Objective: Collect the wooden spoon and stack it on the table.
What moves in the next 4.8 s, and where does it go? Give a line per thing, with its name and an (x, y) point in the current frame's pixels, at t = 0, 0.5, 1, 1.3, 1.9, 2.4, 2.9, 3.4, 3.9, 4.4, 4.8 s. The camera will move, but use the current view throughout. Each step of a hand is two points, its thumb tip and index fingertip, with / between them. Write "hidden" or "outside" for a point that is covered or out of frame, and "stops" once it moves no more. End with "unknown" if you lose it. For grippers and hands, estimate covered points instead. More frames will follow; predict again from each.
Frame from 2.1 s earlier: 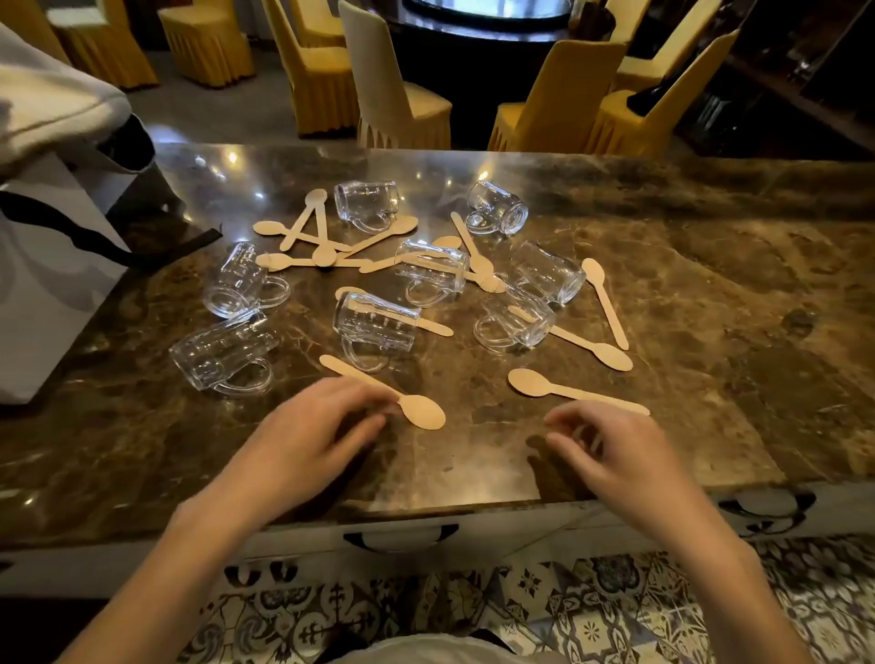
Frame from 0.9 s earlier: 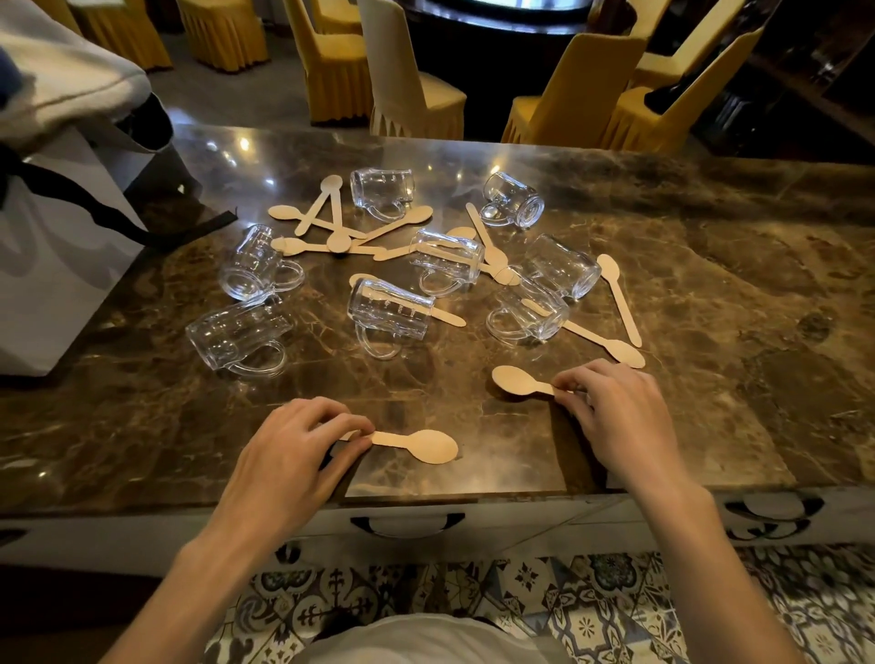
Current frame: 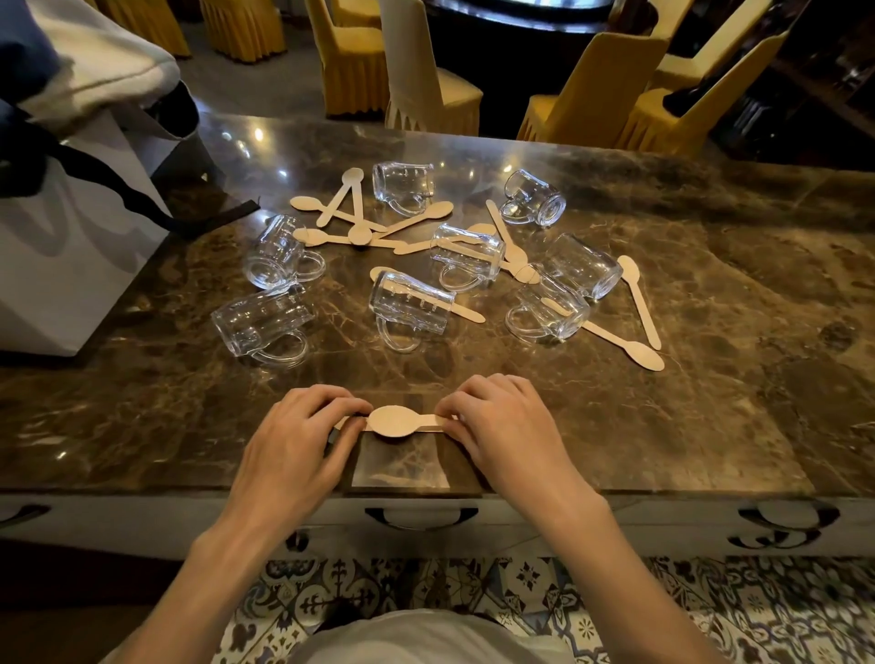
wooden spoon: (339, 197) (339, 197) (339, 197) (339, 197) (339, 196) (338, 194) (337, 164) (347, 137) (386, 207) (410, 304) (425, 364)
wooden spoon: (358, 212) (358, 212) (358, 212) (358, 212) (358, 211) (365, 216) (366, 195) (377, 171) (410, 266) (420, 364) (432, 406)
left hand: (357, 428)/(365, 410) (347, 400)/(361, 383) (351, 225)/(356, 217) (362, 206)/(356, 207) (340, 184)/(324, 197) (341, 188)/(333, 198) (339, 162)/(333, 163) (327, 143)/(341, 132) (382, 193)/(392, 200) (394, 289)/(421, 295) (418, 356)/(427, 358)
right hand: (439, 409)/(432, 401) (455, 407)/(450, 388) (483, 284)/(485, 267) (422, 218)/(420, 210) (347, 215)/(366, 209) (360, 220)/(369, 210) (367, 197)/(378, 193) (394, 179)/(393, 173) (431, 257)/(419, 251) (436, 350)/(417, 342) (459, 419)/(450, 411)

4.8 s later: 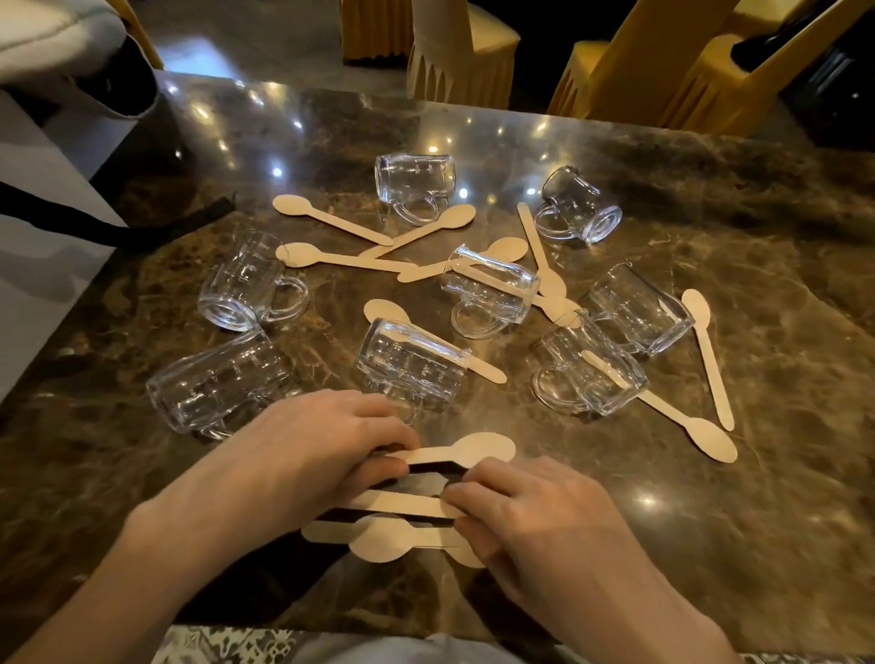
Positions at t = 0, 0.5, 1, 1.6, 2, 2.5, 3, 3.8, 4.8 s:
wooden spoon: (424, 455) (425, 485) stops
wooden spoon: (346, 260) (346, 260) (346, 260) (346, 260) (346, 260) (342, 259) (340, 261) (362, 235) (438, 370)
wooden spoon: (332, 220) (332, 220) (332, 220) (332, 220) (332, 220) (329, 217) (330, 215) (363, 173) (449, 273)
left hand: (411, 467)/(426, 455) (416, 496)/(431, 479) (410, 446)/(432, 422) (365, 260)/(375, 249) (346, 251)/(355, 237) (339, 258)/(352, 242) (340, 258)/(343, 249) (350, 233)/(358, 228) (415, 368)/(436, 363)
right hand: (462, 554)/(451, 537) (466, 582)/(467, 566) (454, 436)/(448, 423) (401, 246)/(398, 233) (370, 215)/(368, 208) (347, 216)/(341, 206) (349, 216)/(342, 203) (387, 186)/(380, 170) (488, 299)/(476, 278)

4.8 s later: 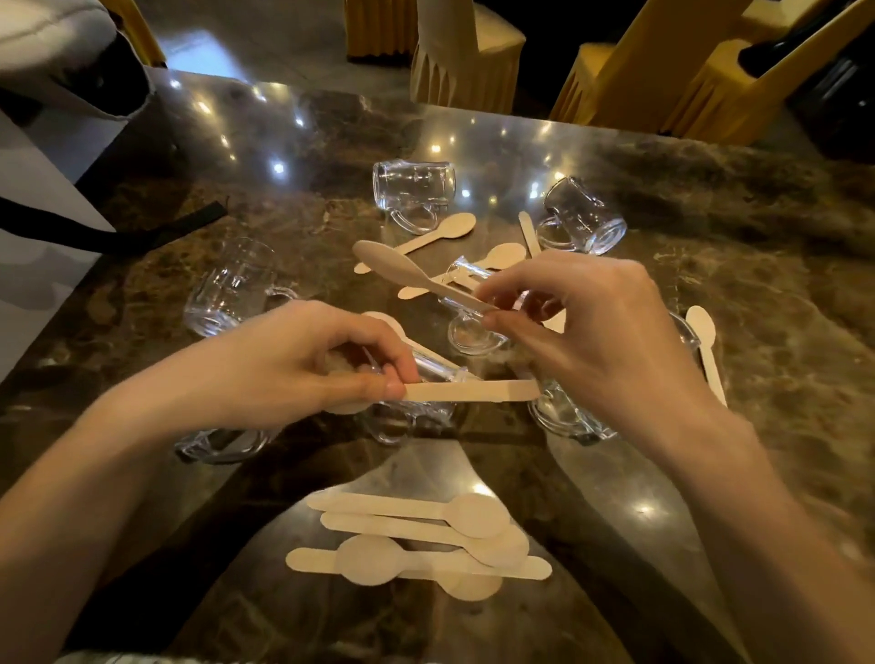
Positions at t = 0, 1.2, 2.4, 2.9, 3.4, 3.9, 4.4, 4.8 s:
wooden spoon: (431, 392) (407, 533) (425, 551) stops
wooden spoon: (444, 290) (424, 489) (429, 522) stops
wooden spoon: (416, 244) (416, 244) (416, 244) (416, 244) (417, 242) (419, 241) (425, 222) (434, 223)
wooden spoon: (463, 272) (463, 272) (463, 272) (463, 272) (460, 272) (459, 270) (465, 235) (456, 251)
left hand: (404, 397)/(427, 389) (399, 582)/(422, 559) (399, 367)/(413, 356) (408, 222)/(400, 222) (412, 247)/(403, 238) (407, 248)/(403, 242) (406, 230)/(407, 223) (408, 234)/(413, 225)
right hand: (484, 321)/(472, 298) (452, 486)/(431, 468) (501, 353)/(495, 336) (496, 243)/(484, 231) (476, 265)/(462, 252) (472, 265)/(471, 259) (480, 238)/(477, 230) (478, 254)/(475, 244)

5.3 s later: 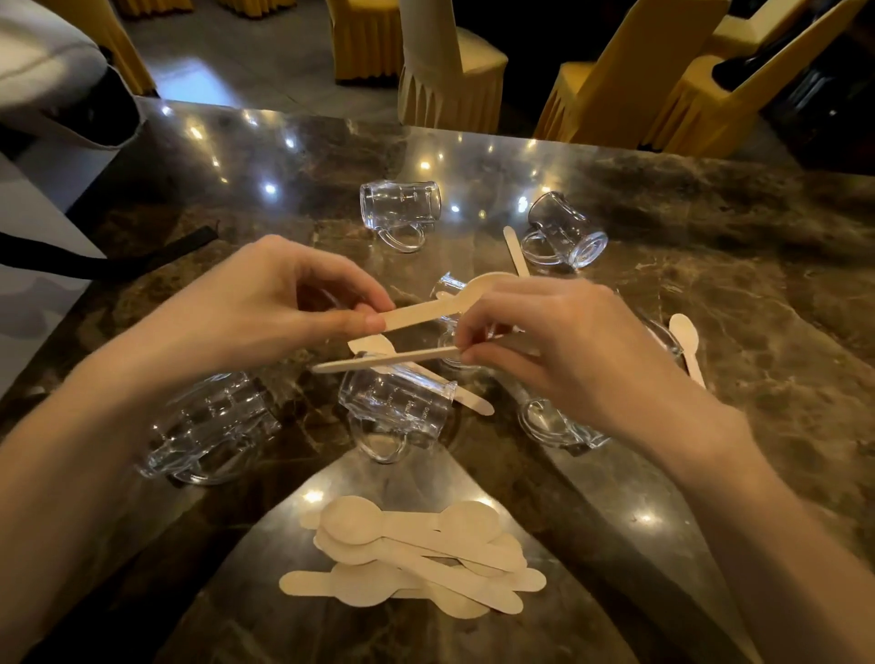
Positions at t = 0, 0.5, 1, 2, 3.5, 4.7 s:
wooden spoon: (431, 309) (417, 426) (413, 502) (409, 512) stops
wooden spoon: (431, 353) (431, 498) (422, 565) (434, 552) stops
wooden spoon: (421, 374) (421, 374) (421, 374) (421, 374) (424, 371) (464, 348)
wooden spoon: (524, 274) (524, 274) (524, 274) (524, 274) (525, 278) (496, 244)
left hand: (385, 328)/(402, 308) (353, 468)/(383, 430) (377, 515)/(393, 498) (392, 469)/(422, 446) (420, 363)/(438, 358) (458, 349)/(461, 343)
right hand: (466, 355)/(461, 345) (465, 495)/(459, 498) (454, 573)/(454, 580) (484, 458)/(474, 444) (515, 276)/(526, 257) (502, 250)/(498, 239)

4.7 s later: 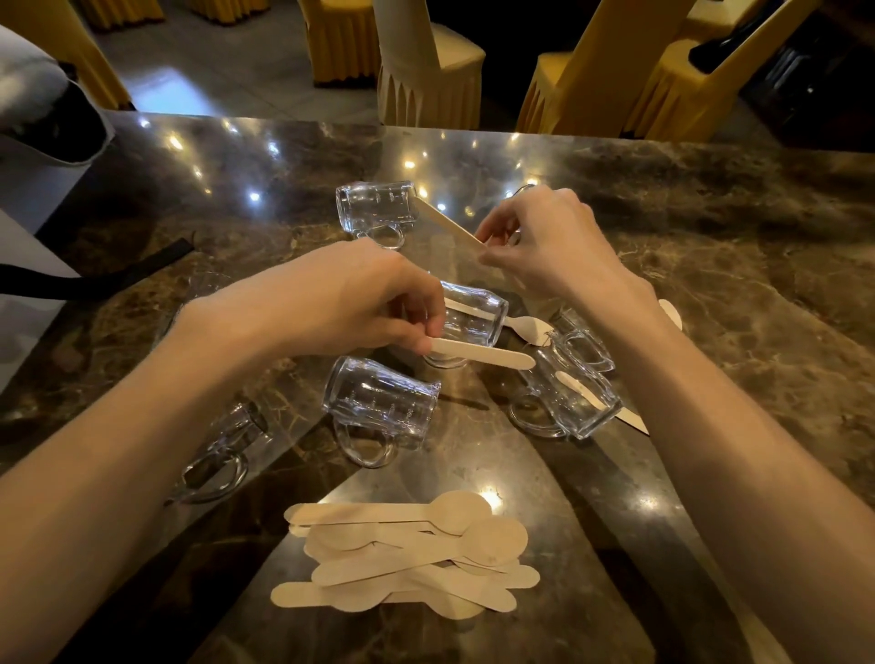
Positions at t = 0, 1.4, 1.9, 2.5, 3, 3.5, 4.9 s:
wooden spoon: (444, 348) (396, 539) (400, 541) (401, 556) stops
wooden spoon: (472, 241) (444, 503) (437, 524) stops
wooden spoon: (488, 315) (488, 315) (488, 315) (488, 315) (488, 315) (494, 316) (535, 259)
wooden spoon: (633, 419) (633, 419) (633, 419) (633, 419) (633, 419) (645, 425) (620, 385)
left hand: (436, 350)/(439, 343) (403, 548)/(397, 555) (409, 580)/(396, 580) (422, 584)/(457, 525) (564, 344)/(556, 333) (525, 326)/(522, 310) (545, 274)/(562, 261)
right hand: (479, 246)/(475, 236) (431, 487)/(411, 473) (425, 499)/(404, 488) (472, 484)/(455, 452) (581, 436)/(570, 411) (655, 423)/(652, 410) (646, 402)/(640, 389)

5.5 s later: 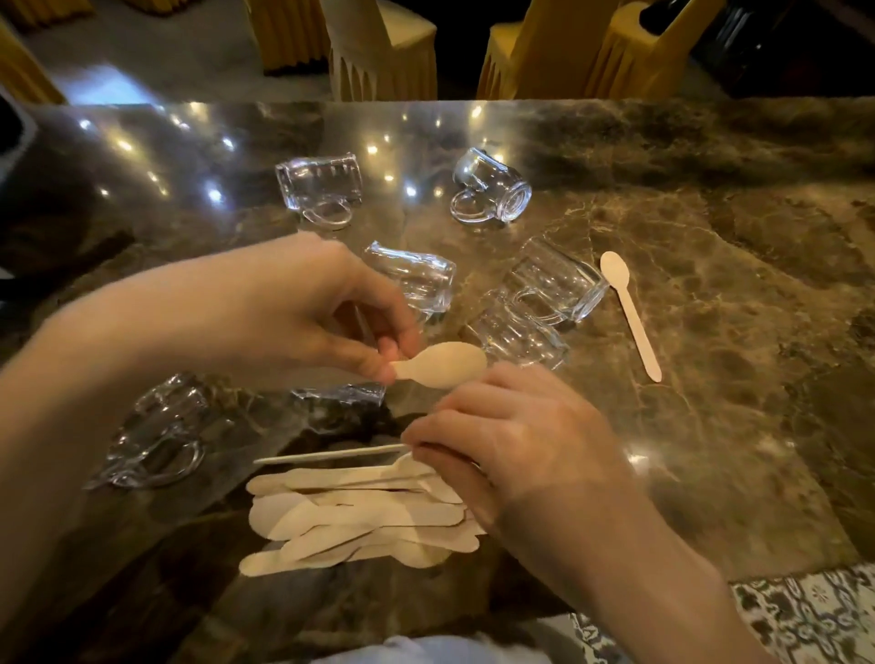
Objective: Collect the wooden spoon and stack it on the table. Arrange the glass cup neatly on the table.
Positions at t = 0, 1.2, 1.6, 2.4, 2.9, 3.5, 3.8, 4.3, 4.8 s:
wooden spoon: (386, 370) (363, 477) stops
wooden spoon: (383, 450) (368, 519) (364, 526) stops
wooden spoon: (632, 314) (632, 314) (632, 314) (633, 319) (627, 284) (350, 457) (335, 528) (343, 525) (344, 529)
left hand: (405, 390)/(433, 360) (393, 479)/(418, 457) (280, 463)/(308, 428) (239, 518)/(238, 481) (232, 526)/(237, 482) (228, 529)/(239, 481) (228, 527)/(234, 483) (225, 525)/(237, 482) (19, 506)/(16, 464)
right hand: (416, 447)/(402, 442) (383, 563)/(386, 549) (560, 319)/(560, 319) (629, 334)/(641, 329) (618, 307)/(636, 293) (397, 488)/(387, 464) (366, 534)/(360, 516) (371, 524)/(371, 505) (279, 414)/(279, 361)

